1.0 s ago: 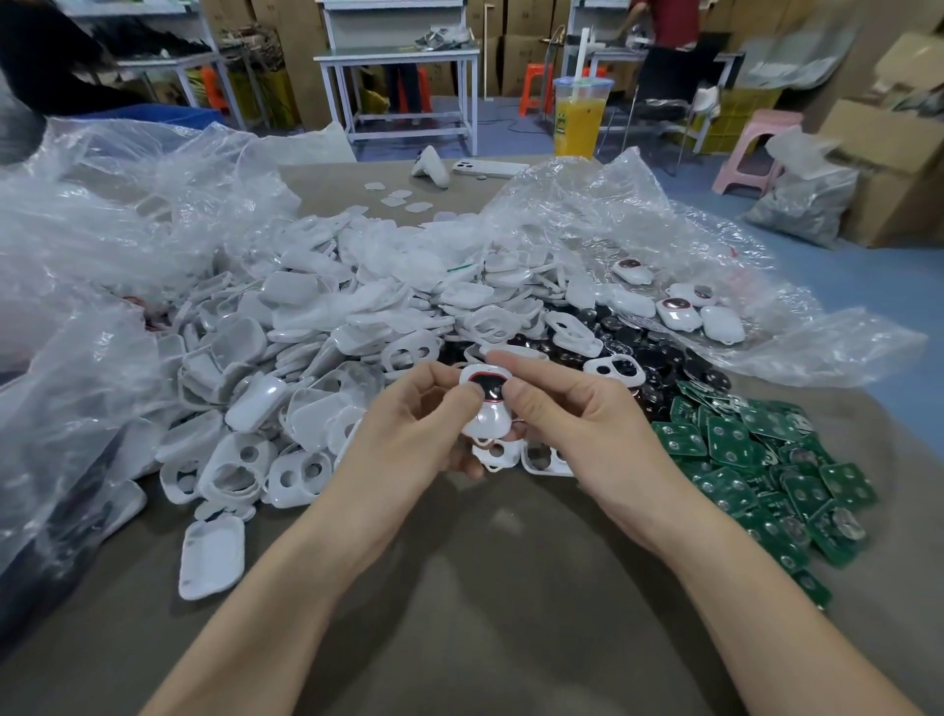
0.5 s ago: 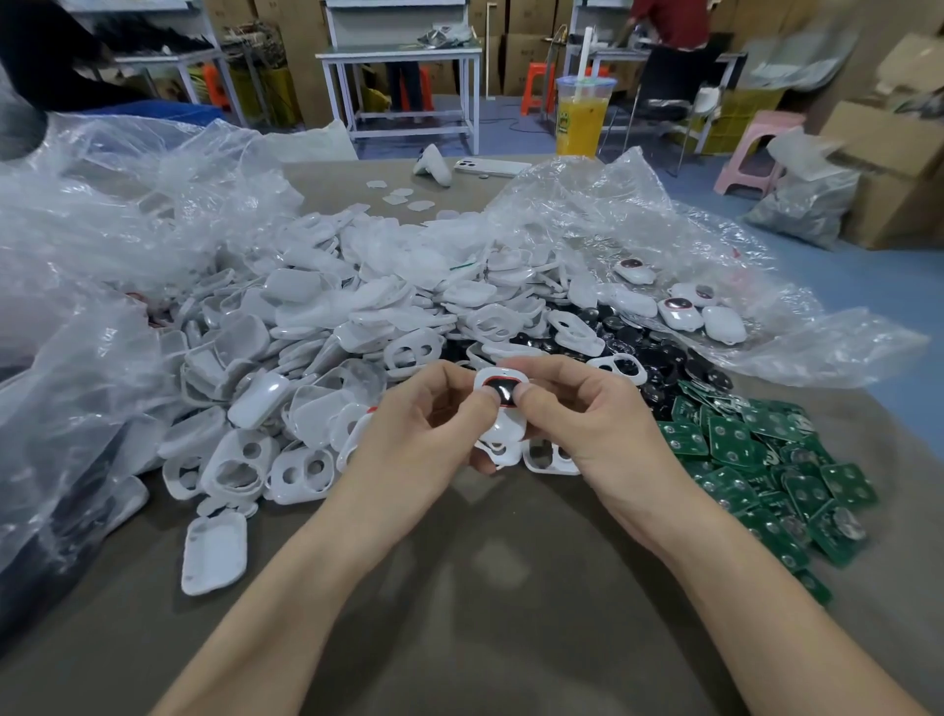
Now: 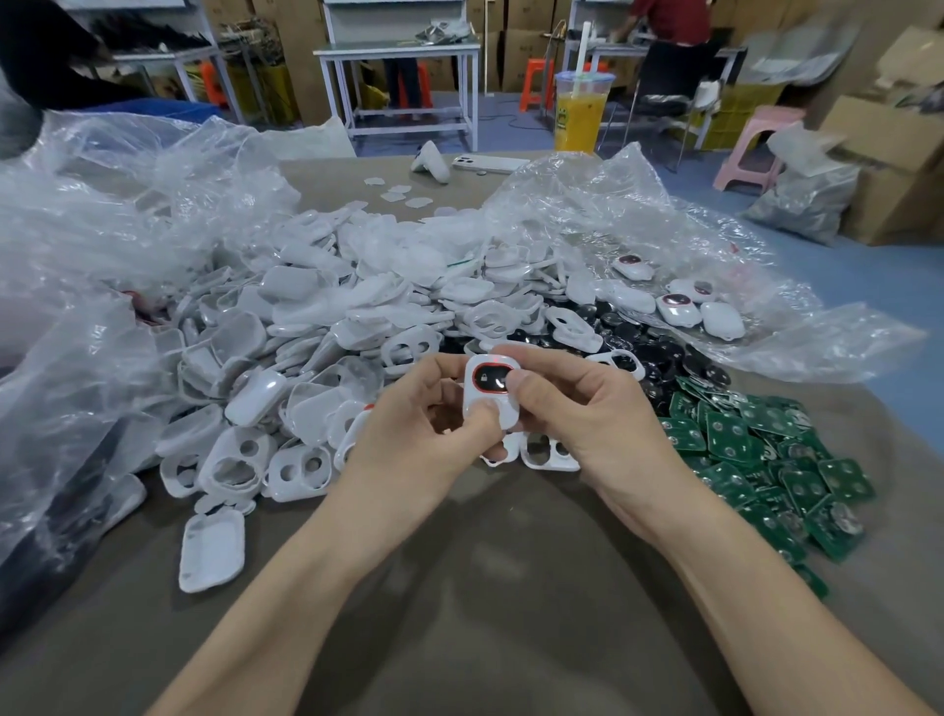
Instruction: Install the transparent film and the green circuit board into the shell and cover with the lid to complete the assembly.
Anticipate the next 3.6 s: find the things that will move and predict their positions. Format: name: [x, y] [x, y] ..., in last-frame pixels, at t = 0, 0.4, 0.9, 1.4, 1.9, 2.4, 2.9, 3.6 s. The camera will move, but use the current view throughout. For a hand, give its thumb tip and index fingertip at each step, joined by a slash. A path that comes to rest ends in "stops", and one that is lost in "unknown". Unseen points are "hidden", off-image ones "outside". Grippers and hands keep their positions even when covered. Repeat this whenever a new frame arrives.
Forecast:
white plastic shell assembly with red-black button: [491, 391] [489, 392] [494, 386] [486, 374] [499, 386] [501, 375] [490, 380] [635, 282]
left hand: [494, 400]/[500, 373] [499, 380]/[497, 389] [496, 392]/[513, 362] [496, 367]/[481, 354] [478, 366]/[494, 355] [487, 387]/[512, 347] [501, 371]/[510, 359] [625, 287]/[629, 304]
right hand: [510, 371]/[493, 349] [504, 383]/[489, 362] [515, 367]/[481, 356] [501, 386]/[491, 350] [512, 380]/[497, 366] [507, 391]/[496, 352] [509, 378]/[482, 351] [735, 291]/[745, 239]

